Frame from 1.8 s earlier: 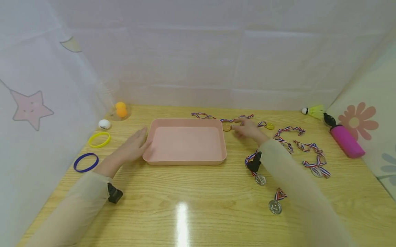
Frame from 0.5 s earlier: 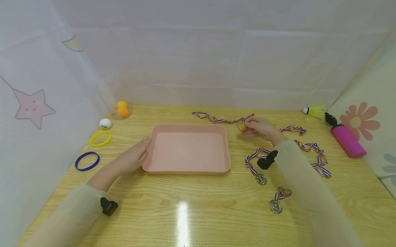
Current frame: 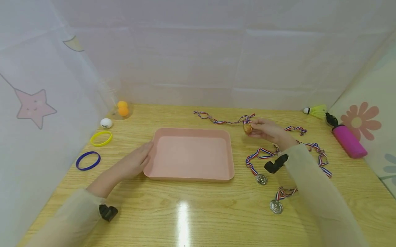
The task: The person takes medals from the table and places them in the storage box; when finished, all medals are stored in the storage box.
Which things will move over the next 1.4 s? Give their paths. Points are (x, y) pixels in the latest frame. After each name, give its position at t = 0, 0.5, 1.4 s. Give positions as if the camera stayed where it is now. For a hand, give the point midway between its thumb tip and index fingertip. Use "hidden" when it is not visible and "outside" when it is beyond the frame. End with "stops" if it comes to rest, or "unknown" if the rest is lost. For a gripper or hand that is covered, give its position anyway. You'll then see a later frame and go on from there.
bronze-gold medal with striped ribbon: (247, 128) (254, 126) (260, 99)
right hand: (246, 126) (248, 117) (252, 87)

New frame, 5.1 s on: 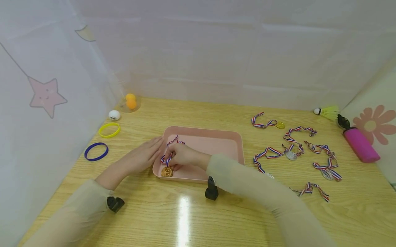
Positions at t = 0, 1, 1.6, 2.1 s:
right hand: (163, 163) (170, 153) (231, 122) (275, 110)

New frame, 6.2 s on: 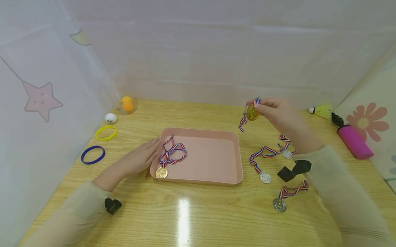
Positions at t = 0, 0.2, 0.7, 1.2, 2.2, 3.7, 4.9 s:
yellow-gold medal with striped ribbon: (252, 114) (236, 122) (198, 133) (181, 138) (177, 172) stops
right hand: (248, 108) (230, 115) (191, 128) (173, 134) (173, 168) (189, 149) (259, 174)

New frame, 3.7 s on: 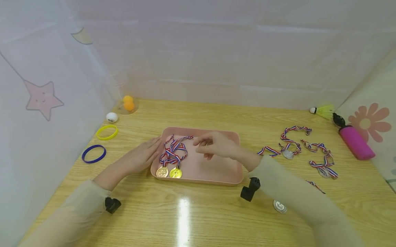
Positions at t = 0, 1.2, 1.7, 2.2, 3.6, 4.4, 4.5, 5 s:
silver medal with striped ribbon: (266, 178) (266, 178) (267, 178) (269, 176) (299, 126) (265, 120) (257, 122) (214, 127)
right hand: (190, 148) (260, 174) (260, 178) (262, 174) (295, 121) (261, 114) (253, 115) (207, 122)

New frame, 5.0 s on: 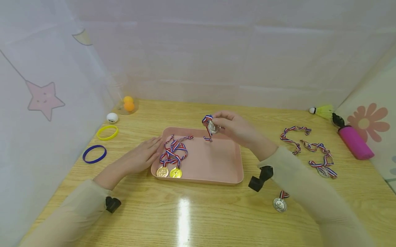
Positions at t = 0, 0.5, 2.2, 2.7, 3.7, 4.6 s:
silver medal with striped ribbon: (214, 127) (195, 134) (190, 174) stops
right hand: (207, 122) (188, 130) (186, 171) (187, 172) (250, 134) (282, 153)

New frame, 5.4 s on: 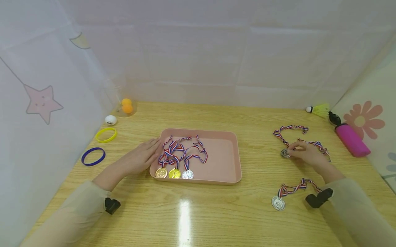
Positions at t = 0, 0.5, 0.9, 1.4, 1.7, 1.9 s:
silver medal with striped ribbon: (286, 153) (290, 146) (297, 143) (298, 134) (299, 124) (299, 116)
right hand: (282, 151) (288, 144) (291, 136) (291, 126) (293, 114) (293, 106)

